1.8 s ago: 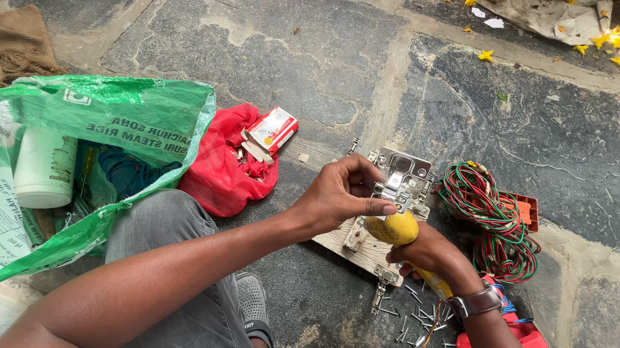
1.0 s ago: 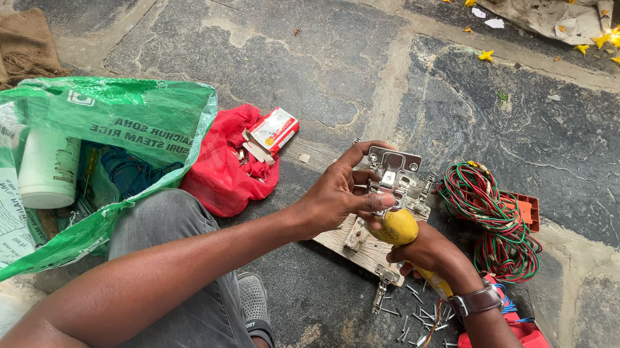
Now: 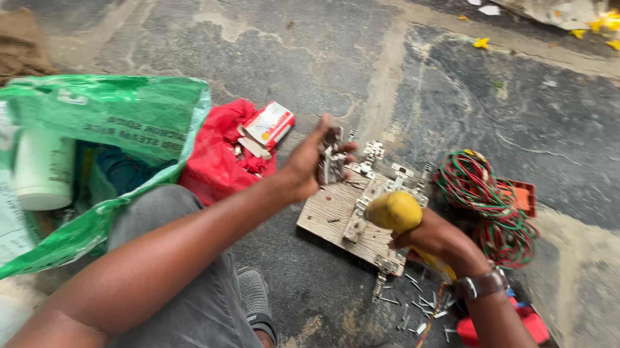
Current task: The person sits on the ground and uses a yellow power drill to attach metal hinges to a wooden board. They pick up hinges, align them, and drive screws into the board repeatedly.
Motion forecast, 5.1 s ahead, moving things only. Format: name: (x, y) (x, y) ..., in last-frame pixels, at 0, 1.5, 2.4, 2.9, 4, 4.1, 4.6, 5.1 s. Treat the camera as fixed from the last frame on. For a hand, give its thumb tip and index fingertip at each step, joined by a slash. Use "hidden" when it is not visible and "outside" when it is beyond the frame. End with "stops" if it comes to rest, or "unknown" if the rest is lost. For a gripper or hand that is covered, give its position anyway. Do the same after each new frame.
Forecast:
silver metal cabinet hinge: (330, 157) (387, 191) (403, 226) (422, 229) (416, 236) (418, 238) (420, 259) (419, 266)
yellow power drill: (401, 218) (418, 249) stops
left hand: (324, 115)/(339, 133) (377, 182)/(394, 172) (389, 223)/(404, 199) (395, 228)/(416, 203) (388, 237)/(402, 213) (389, 235)/(404, 211) (395, 243)/(406, 228) (398, 248)/(407, 234)
right hand: (390, 246)/(390, 233) (405, 245)/(399, 210) (404, 240)/(401, 225) (410, 247)/(423, 222) (414, 253)/(447, 218) (416, 254)/(452, 230) (414, 267)/(463, 254) (414, 269)/(462, 260)

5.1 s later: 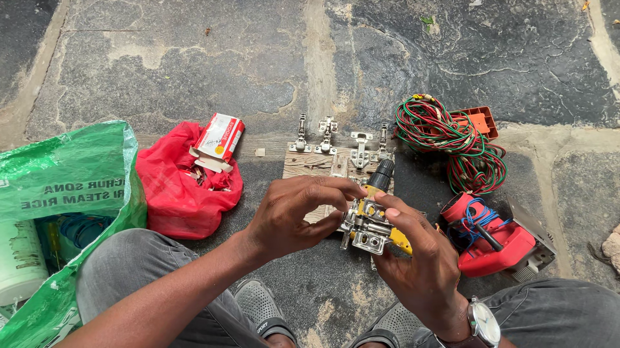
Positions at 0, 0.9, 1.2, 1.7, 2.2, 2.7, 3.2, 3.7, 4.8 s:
silver metal cabinet hinge: (365, 229) (367, 233) (367, 233) (377, 216) (366, 209) (372, 216) (371, 212) (359, 223) (370, 280)
left hand: (346, 218)/(342, 202) (349, 221)/(342, 208) (350, 221)/(344, 209) (357, 254)/(362, 199) (359, 229)/(354, 188) (354, 217)/(359, 203) (357, 216)/(366, 202) (371, 258)/(373, 196) (362, 303)/(378, 233)
right hand: (366, 233)/(395, 210) (361, 238)/(393, 215) (362, 238)/(391, 215) (373, 228)/(389, 212) (380, 235)/(390, 193) (394, 210)/(367, 222) (396, 202)/(367, 217) (372, 233)/(365, 221) (377, 307)/(386, 281)

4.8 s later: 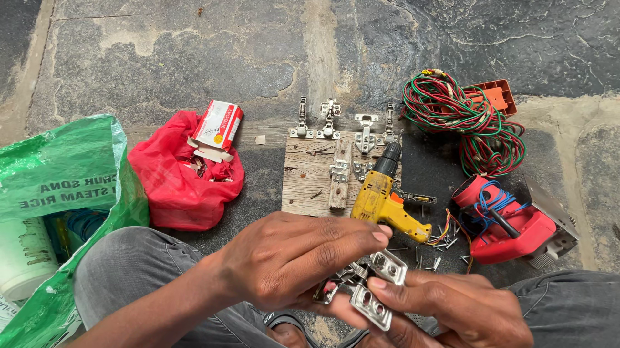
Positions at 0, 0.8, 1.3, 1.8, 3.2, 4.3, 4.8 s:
silver metal cabinet hinge: (364, 283) (377, 309) (375, 329) (371, 327) (365, 330) (367, 297) (374, 298)
left hand: (354, 309)/(368, 236) (344, 319)/(357, 284) (332, 288)/(351, 274) (316, 287)/(339, 267) (353, 332)/(370, 274) (371, 278)/(378, 242) (374, 303)/(394, 242)
right hand: (374, 310)/(382, 283) outside/(418, 317) (435, 343)/(419, 311) (444, 344)/(422, 308) outside/(353, 339) outside/(346, 309) (427, 319)/(350, 304)

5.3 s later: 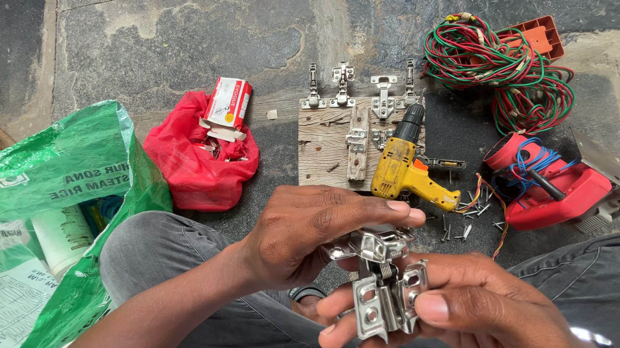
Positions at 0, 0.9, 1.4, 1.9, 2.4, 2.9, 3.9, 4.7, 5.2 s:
silver metal cabinet hinge: (382, 276) (388, 267) (389, 263) (392, 260) (391, 258) (393, 263) (392, 323) (380, 301) (372, 220)
left hand: (368, 240)/(394, 203) (358, 318)/(391, 207) (366, 296)/(396, 199) (352, 324)/(397, 196) (354, 317)/(398, 199) (370, 261)/(407, 216) (326, 338)/(373, 305) (330, 277)/(342, 261) (340, 230)/(349, 192)
right hand: (434, 303)/(358, 304) (432, 283)/(370, 299) (436, 270)/(373, 291) (435, 267)/(375, 286) (439, 260)/(381, 278) (415, 279)/(384, 276) outside/(399, 323) (405, 346)/(402, 335) (385, 261)/(380, 239)

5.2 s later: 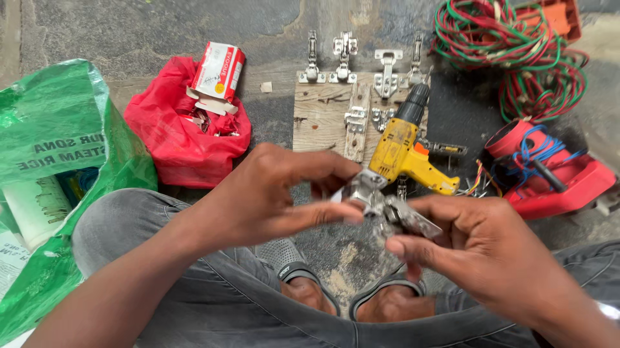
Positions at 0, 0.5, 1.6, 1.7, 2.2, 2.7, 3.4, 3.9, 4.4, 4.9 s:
silver metal cabinet hinge: (386, 208) hidden (233, 237) (256, 217) (322, 172) (319, 179) (322, 176) (321, 180) (323, 185) (326, 193)
yellow power drill: (402, 152) (402, 152) (402, 152) (402, 152) (402, 152) (402, 152) (385, 146) (393, 141) outside outside
left hand: (353, 219)/(363, 178) (323, 146)/(328, 100) (322, 115)/(370, 112) (330, 110)/(373, 115) (329, 159)/(325, 158) (327, 168)/(327, 171) (332, 163)/(331, 174) (332, 165)/(326, 172) (341, 153)/(324, 147) (423, 229)/(425, 224)
right hand: (396, 251)/(389, 227) (368, 191)/(372, 149) (368, 132)/(354, 141) (365, 139)/(343, 149) (404, 113)/(395, 110) (407, 131)/(411, 121) (401, 168)/(417, 135) (415, 147)/(427, 122) (603, 72)/outside outside

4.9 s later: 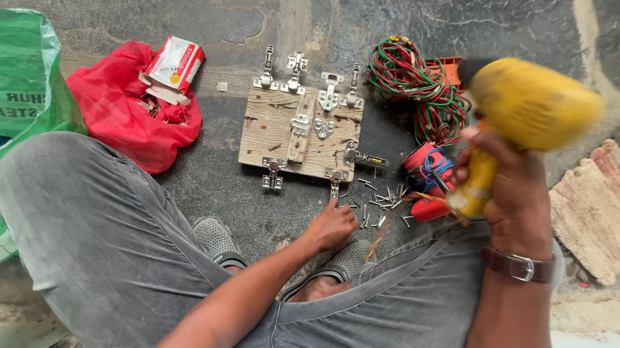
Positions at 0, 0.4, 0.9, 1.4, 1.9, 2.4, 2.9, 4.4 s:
yellow power drill: (518, 116) (362, 137) (183, 92) (200, 116) (182, 109) (186, 108) (190, 64) (233, 104)
left hand: (347, 231)/(349, 226) (341, 111)/(348, 97) (351, 77)/(349, 92) (347, 74)/(344, 87) (341, 75)/(336, 90) (340, 75)/(338, 87) (319, 73)/(330, 86) (316, 130)/(314, 118)
right hand: (471, 134)/(475, 120) (351, 171)/(356, 169) (325, 144)/(331, 138) (324, 139)/(329, 136) (324, 138)/(330, 136) (322, 137)/(329, 135) (325, 136)/(336, 133) (313, 154)/(319, 147)

